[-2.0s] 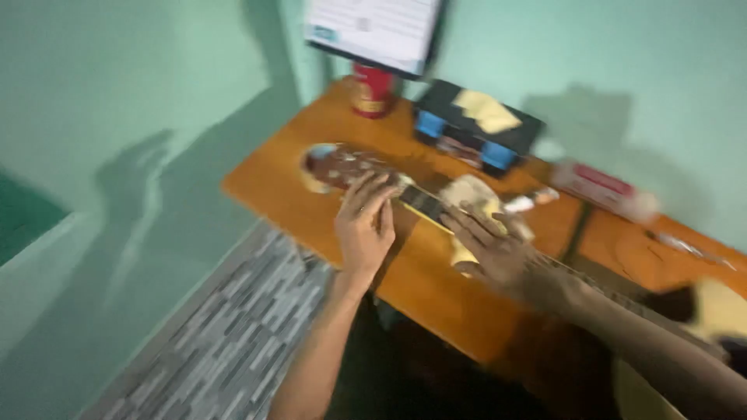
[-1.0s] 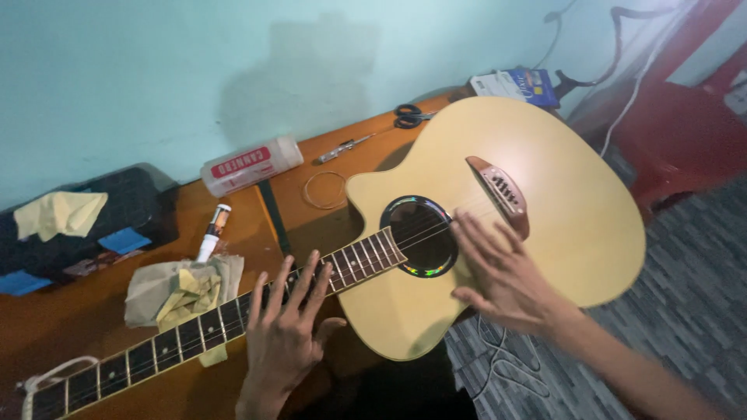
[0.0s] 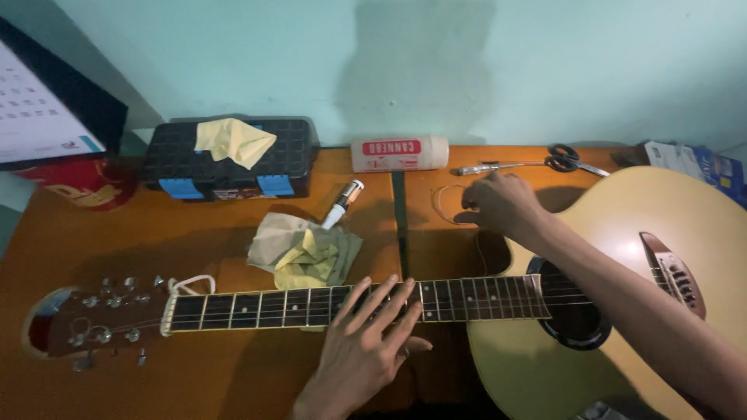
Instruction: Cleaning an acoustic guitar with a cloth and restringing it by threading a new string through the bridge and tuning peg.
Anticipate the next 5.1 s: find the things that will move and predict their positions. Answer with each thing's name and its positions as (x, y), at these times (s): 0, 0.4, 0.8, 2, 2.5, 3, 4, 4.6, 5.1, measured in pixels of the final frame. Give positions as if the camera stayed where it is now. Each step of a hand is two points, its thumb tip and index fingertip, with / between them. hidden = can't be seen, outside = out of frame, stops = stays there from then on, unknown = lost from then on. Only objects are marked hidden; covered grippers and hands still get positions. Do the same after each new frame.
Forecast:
coiled metal guitar string: (454, 203) (444, 201) (472, 215) (473, 195) (483, 210) (493, 228) (472, 248) (476, 237) (482, 241)
left hand: (433, 341)/(420, 303) (422, 322)/(412, 295) (465, 212)/(466, 202) (445, 201)/(457, 198) (459, 212)/(467, 204) (464, 216)/(474, 200) (471, 215)/(466, 207) (463, 209)/(466, 207) (470, 220)/(478, 222)
right hand: (455, 220)/(471, 209) (428, 216)/(450, 205) (476, 212)/(472, 201) (528, 212)/(510, 186) (517, 215)/(516, 193) (526, 223)/(528, 191) (497, 242)/(497, 217) (529, 221)/(527, 210) (513, 222)/(523, 199)

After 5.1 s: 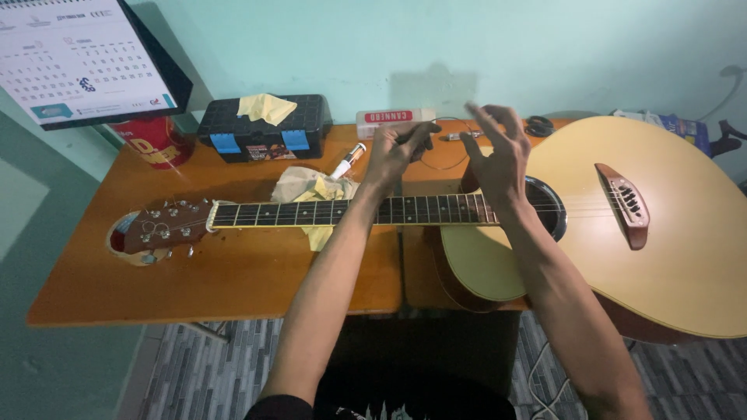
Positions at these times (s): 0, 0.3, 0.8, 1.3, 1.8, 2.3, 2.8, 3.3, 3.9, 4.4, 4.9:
coiled metal guitar string: (444, 144) (446, 141) (440, 134) (445, 129) (447, 147) (444, 120) (444, 142) (451, 143) (481, 117) (493, 102) (485, 108)
left hand: (432, 125)/(439, 128) (431, 124)/(438, 129) (422, 120)/(429, 126) (419, 117)/(427, 119) (430, 121)/(437, 133) (414, 119)/(420, 128) (427, 121)/(437, 109) (423, 147)/(441, 100) (391, 73)/(467, 115) (419, 82)/(491, 164) (442, 97)/(476, 166)
right hand: (470, 134)/(468, 104) (460, 136)/(453, 117) (445, 145)/(470, 93) (466, 133)/(486, 96) (471, 129)/(469, 109) (465, 138)/(475, 106) (465, 151)/(446, 119) (454, 176)/(460, 140) (473, 116)/(500, 76) (492, 59)/outside (472, 54)/outside

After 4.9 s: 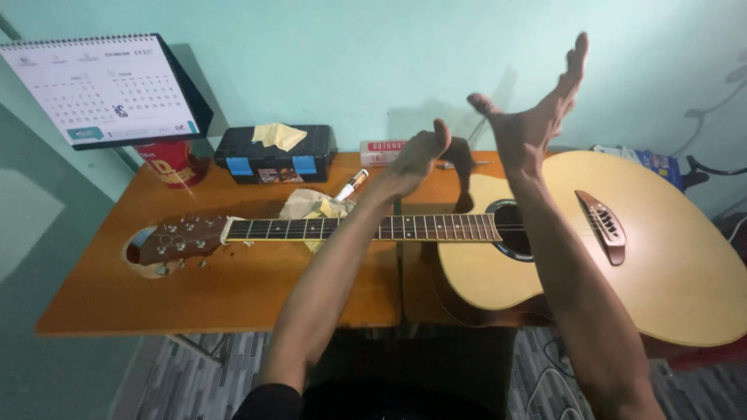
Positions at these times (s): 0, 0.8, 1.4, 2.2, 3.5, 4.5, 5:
coiled metal guitar string: (476, 131) (448, 139) (450, 123) (454, 151) (464, 159) (466, 144) (428, 164)
left hand: (440, 118)/(469, 179) (381, 87)/(466, 115) (384, 84)/(428, 132) (444, 142)/(449, 134) (448, 158)/(460, 152) (399, 141)/(401, 138) (438, 148)/(445, 144)
right hand: (465, 87)/(590, 40) (407, 179)/(477, 84) (455, 143)/(453, 127) (473, 130)/(470, 116) (477, 133)/(470, 133) (481, 136)/(473, 139) (453, 162)/(439, 165)

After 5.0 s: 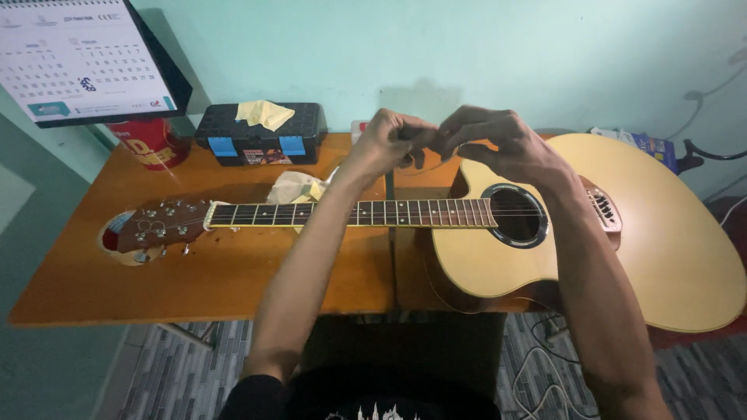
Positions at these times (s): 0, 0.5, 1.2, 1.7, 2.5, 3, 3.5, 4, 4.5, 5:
coiled metal guitar string: (425, 152) (425, 119) (434, 122) (436, 126) (435, 144) (435, 142) (442, 150) (454, 151) (459, 168) (456, 157)
left hand: (435, 135)/(443, 131) (400, 106)/(407, 100) (417, 106)/(429, 118) (408, 108)/(422, 122) (415, 122)/(428, 133) (416, 125)/(430, 133) (425, 132)/(436, 133) (436, 136)/(440, 122) (437, 156)/(448, 147) (444, 150)/(456, 136)
right hand: (451, 150)/(437, 154) (441, 145)/(444, 121) (455, 130)/(472, 106) (455, 136)/(453, 125) (486, 132)/(466, 128) (474, 138)/(461, 123) (451, 154)/(459, 122) (469, 148)/(479, 119) (463, 165)/(474, 149) (461, 143)/(462, 132)

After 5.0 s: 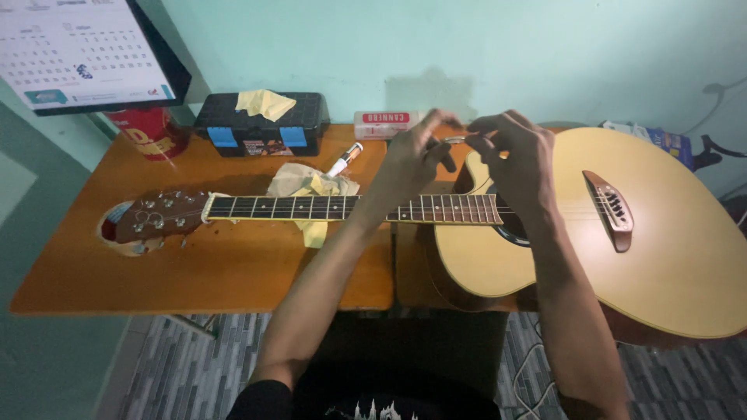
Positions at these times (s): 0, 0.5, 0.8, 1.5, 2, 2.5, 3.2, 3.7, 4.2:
coiled metal guitar string: (462, 152) (456, 158) (450, 158) (452, 153) (457, 157) (461, 164) (457, 153) (443, 144) (445, 135)
left hand: (449, 145)/(463, 130) (435, 146)/(440, 152) (425, 139)/(432, 145) (431, 142)/(444, 128) (444, 146)/(454, 131) (453, 160)/(468, 152) (448, 136)/(465, 114) (423, 133)/(433, 126) (431, 136)/(439, 115)
right hand: (467, 137)/(469, 126) (484, 135)/(483, 132) (493, 138)/(492, 133) (461, 149)/(464, 129) (483, 153)/(475, 135) (476, 166)/(473, 161) (462, 150)/(463, 138) (488, 132)/(487, 125) (459, 156)/(464, 126)

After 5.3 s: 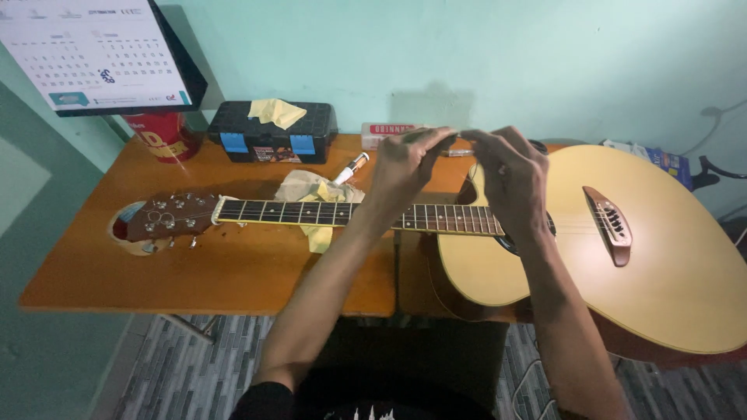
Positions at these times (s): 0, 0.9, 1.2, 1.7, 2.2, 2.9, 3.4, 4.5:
coiled metal guitar string: (453, 156) (451, 160) (455, 156) (445, 152) (460, 147) (409, 63) (403, 58) (357, 83)
left hand: (449, 140)/(461, 133) (433, 150)/(438, 138) (428, 145)/(435, 138) (438, 134)/(444, 146) (350, 105)/(447, 118) (297, 63)/(306, 79) (208, 37)/(212, 31) (282, 70)/(296, 55)
right hand: (484, 141)/(466, 131) (475, 170)/(467, 160) (563, 132)/(556, 163) (461, 153)/(464, 125) (464, 182)/(467, 118) (531, 136)/(530, 129) (579, 118)/(578, 140) (483, 145)/(484, 143)

